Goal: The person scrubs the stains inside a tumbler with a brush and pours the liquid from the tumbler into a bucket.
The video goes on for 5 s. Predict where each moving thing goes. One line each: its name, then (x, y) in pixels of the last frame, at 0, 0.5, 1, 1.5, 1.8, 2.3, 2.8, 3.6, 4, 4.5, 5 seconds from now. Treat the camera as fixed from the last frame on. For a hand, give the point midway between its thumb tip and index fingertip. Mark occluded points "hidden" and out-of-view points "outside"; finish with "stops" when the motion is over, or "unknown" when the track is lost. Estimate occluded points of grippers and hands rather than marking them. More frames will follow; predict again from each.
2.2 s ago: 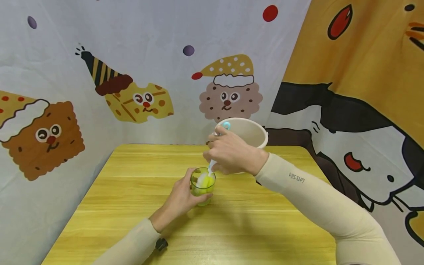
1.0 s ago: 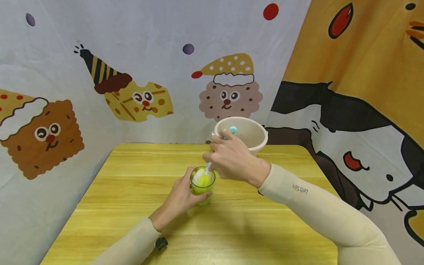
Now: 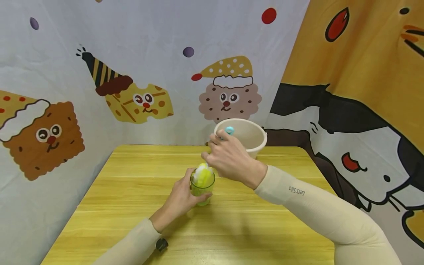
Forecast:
yellow sponge brush with blue handle: (213, 157) (215, 157) (213, 157) (213, 159) (209, 162) (203, 163) (206, 162) (207, 165) (206, 169) (205, 170) (209, 169)
right hand: (215, 158) (217, 159) (216, 161) (212, 165) (211, 168) (202, 165) (206, 165) (209, 169) (207, 171) (208, 174) (205, 174)

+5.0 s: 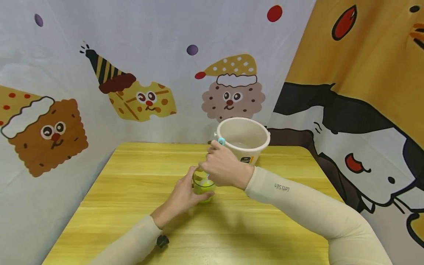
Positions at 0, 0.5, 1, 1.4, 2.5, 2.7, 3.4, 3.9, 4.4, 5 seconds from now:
yellow sponge brush with blue handle: (211, 168) (213, 164) (217, 160) (219, 156) (215, 156) (215, 155) (215, 158) (214, 159) (211, 161) (208, 164)
right hand: (208, 173) (213, 170) (215, 166) (216, 162) (213, 158) (213, 158) (216, 160) (215, 162) (215, 166) (208, 165)

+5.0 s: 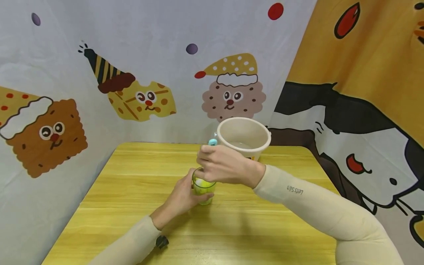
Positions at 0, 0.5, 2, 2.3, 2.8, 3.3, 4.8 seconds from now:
right hand: (207, 166) (210, 164) (216, 166) (216, 170) (212, 170) (211, 166) (215, 168)

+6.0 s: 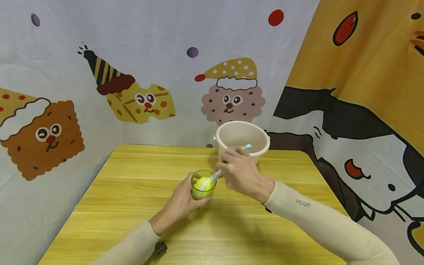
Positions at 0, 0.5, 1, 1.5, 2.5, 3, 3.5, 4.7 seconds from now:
yellow sponge brush with blue handle: (222, 170) (225, 170) (225, 170) (218, 167) (209, 166) (205, 169) (202, 167) (208, 165)
right hand: (219, 173) (221, 173) (221, 172) (219, 167) (210, 169) (206, 172) (200, 171) (207, 169)

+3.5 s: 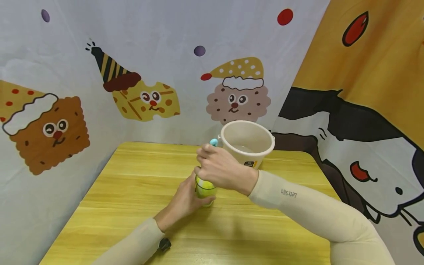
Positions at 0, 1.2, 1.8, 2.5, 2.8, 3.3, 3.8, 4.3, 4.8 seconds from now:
yellow sponge brush with blue handle: (208, 166) (214, 164) (214, 166) (211, 165) (212, 164) (215, 163) (217, 165) (223, 162) (230, 160)
right hand: (206, 170) (213, 168) (216, 174) (210, 170) (210, 166) (216, 166) (221, 169) (222, 168) (227, 166)

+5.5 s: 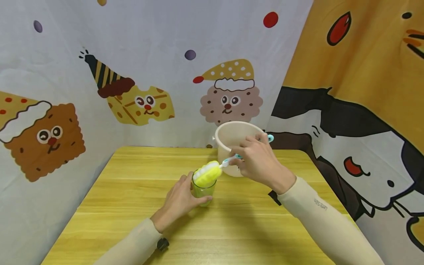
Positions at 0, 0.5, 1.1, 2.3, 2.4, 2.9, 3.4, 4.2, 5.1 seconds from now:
yellow sponge brush with blue handle: (233, 159) (239, 159) (242, 168) (261, 180) (262, 181) (264, 189) (264, 193) stops
right hand: (232, 161) (239, 162) (244, 170) (263, 181) (264, 183) (267, 193) (267, 197) (268, 181) (261, 134)

